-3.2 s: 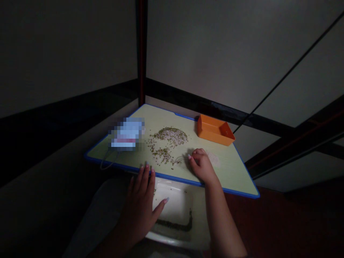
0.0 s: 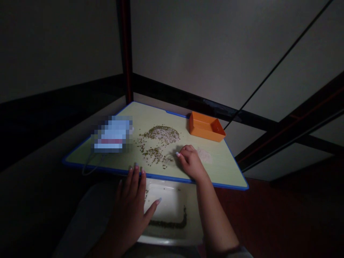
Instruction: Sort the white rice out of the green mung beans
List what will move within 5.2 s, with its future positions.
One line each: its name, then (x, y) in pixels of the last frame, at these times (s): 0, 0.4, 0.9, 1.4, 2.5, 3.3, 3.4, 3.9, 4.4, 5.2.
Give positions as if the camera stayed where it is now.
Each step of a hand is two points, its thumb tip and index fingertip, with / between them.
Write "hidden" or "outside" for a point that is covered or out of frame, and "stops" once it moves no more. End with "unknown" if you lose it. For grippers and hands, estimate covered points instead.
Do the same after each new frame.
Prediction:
clear plastic protractor: (172, 156) (174, 157) (172, 157) (170, 156) (166, 167) stops
right hand: (178, 154)/(178, 160) (180, 153)/(181, 160) (178, 154)/(180, 161) (175, 153)/(177, 159) (169, 161)/(171, 165) stops

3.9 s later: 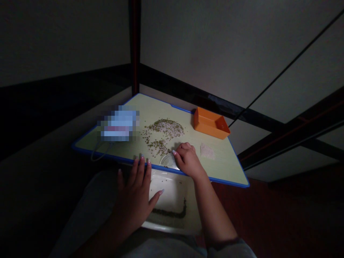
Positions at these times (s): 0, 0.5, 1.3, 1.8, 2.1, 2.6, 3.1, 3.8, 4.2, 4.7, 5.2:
clear plastic protractor: (170, 161) (170, 160) (171, 160) (171, 160) (171, 160) (171, 160) (171, 161) (170, 160) (169, 157) (182, 145) (183, 149)
right hand: (174, 153)/(175, 158) (174, 153)/(176, 159) (175, 153)/(176, 159) (175, 153)/(176, 160) (174, 152)/(176, 160) (175, 153)/(176, 159) (175, 153)/(176, 159) (174, 153)/(174, 158) (174, 151)/(175, 156) (187, 143)/(187, 146) (188, 146)/(187, 150)

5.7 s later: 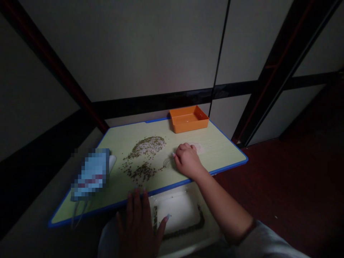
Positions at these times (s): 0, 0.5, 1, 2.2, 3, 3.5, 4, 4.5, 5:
clear plastic protractor: (171, 161) (172, 157) (168, 160) (181, 150) (172, 154) (165, 165) (168, 164) (173, 160) (172, 159)
right hand: (175, 155)/(177, 158) (179, 150)/(180, 155) (171, 155)/(174, 157) (184, 145)/(185, 149) (172, 152)/(176, 154) (167, 161)/(171, 163) (172, 155)/(174, 159) (176, 153)/(179, 157) (175, 153)/(178, 156)

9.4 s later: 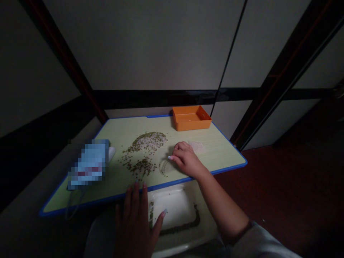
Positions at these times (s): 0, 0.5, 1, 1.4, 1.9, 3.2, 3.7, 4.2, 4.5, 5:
clear plastic protractor: (167, 165) (168, 165) (167, 164) (169, 163) (171, 159) (168, 162) (168, 161) (168, 163) (166, 165) (165, 165)
right hand: (169, 157)/(173, 161) (170, 157)/(173, 161) (169, 158)/(173, 161) (172, 156)/(176, 161) (175, 152)/(179, 158) (170, 157)/(174, 161) (172, 154)/(175, 159) (170, 156)/(173, 160) stops

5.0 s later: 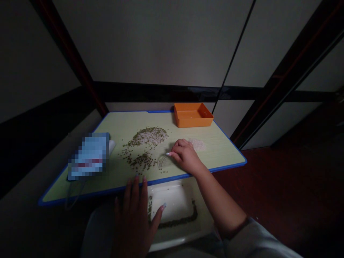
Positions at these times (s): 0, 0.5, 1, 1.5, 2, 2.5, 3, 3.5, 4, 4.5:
clear plastic protractor: (166, 161) (166, 162) (164, 164) (165, 169) (164, 169) (166, 156) (172, 152) (163, 160) (163, 160) (169, 154)
right hand: (168, 153)/(171, 156) (167, 155)/(171, 158) (165, 157)/(170, 159) (166, 162)/(172, 165) (165, 162)/(171, 165) (173, 149)/(175, 155) (177, 146)/(179, 151) (167, 156)/(170, 162) (164, 157)/(169, 159) (174, 150)/(177, 154)

